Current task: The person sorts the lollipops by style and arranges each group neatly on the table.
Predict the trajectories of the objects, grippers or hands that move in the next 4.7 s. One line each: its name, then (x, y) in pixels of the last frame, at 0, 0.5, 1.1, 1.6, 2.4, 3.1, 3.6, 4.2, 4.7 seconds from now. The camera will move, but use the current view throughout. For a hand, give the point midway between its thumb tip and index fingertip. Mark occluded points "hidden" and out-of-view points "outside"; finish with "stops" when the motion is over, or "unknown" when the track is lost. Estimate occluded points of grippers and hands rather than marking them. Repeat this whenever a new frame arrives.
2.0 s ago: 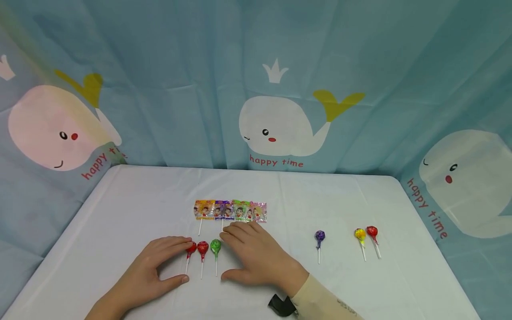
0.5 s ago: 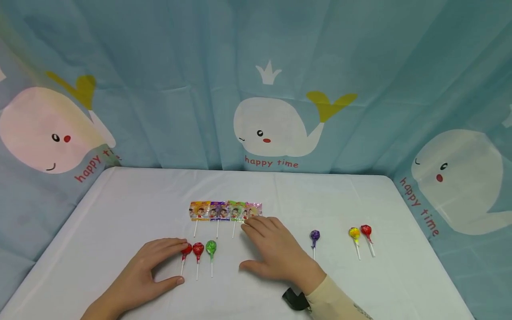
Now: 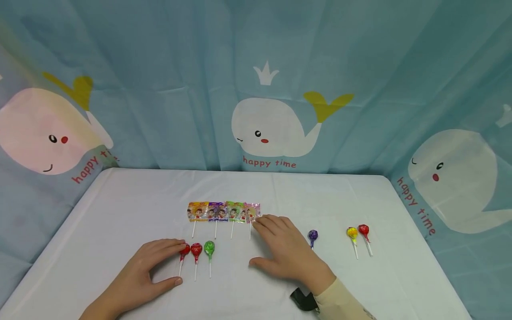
right hand: (245, 244) (256, 242) (269, 243) (277, 242) (290, 242) (300, 246) stops

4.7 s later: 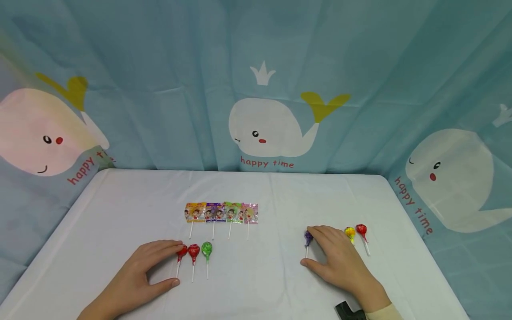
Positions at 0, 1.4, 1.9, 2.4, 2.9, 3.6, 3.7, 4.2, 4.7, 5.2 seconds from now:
purple round lollipop: (308, 239) (283, 233) (281, 232) (273, 230) (266, 227) (257, 227) (257, 228) (248, 231) (240, 234) (234, 238)
right hand: (300, 248) (274, 241) (272, 240) (264, 239) (257, 237) (247, 236) (247, 236) (238, 240) (230, 242) (225, 246)

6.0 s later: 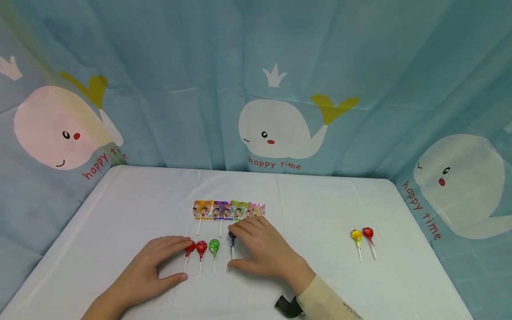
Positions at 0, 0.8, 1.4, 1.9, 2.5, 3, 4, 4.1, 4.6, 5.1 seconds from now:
purple round lollipop: (232, 239) (225, 248) stops
right hand: (222, 249) (214, 258) (214, 260) (214, 260) (215, 259) (224, 255) (255, 240) (257, 240) (268, 239) (278, 238)

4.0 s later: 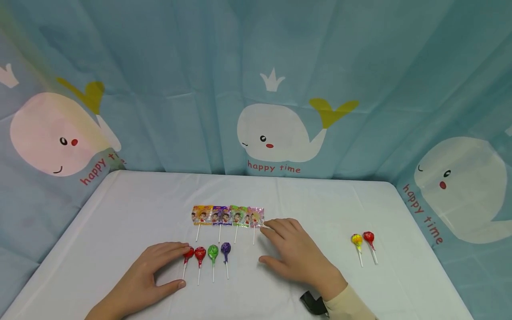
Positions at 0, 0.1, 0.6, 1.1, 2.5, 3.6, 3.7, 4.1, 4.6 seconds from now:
right hand: (254, 246) (256, 245) (268, 244) (278, 243) (305, 244) (322, 246) (324, 245) (335, 244) (343, 246)

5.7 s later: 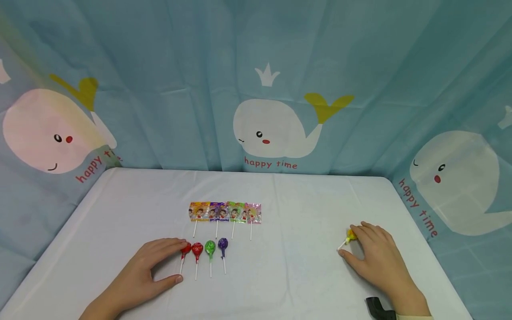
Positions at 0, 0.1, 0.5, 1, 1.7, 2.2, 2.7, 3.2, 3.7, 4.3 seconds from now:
yellow round lollipop: (350, 237) (350, 237) (347, 237) (347, 238) (342, 232) (332, 228) (322, 222) (315, 219) (308, 216) (295, 213)
right hand: (342, 242) (341, 242) (337, 242) (338, 243) (331, 237) (322, 233) (311, 228) (304, 225) (297, 223) (283, 221)

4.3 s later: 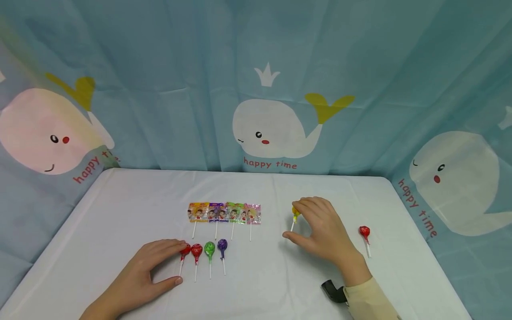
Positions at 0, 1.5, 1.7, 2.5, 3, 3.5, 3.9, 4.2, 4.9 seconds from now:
yellow round lollipop: (295, 214) (259, 217) (255, 218) (238, 230) (235, 241) (235, 247) (235, 249) (235, 250) (236, 254)
right hand: (283, 222) (246, 226) (242, 226) (224, 239) (222, 249) (221, 258) stops

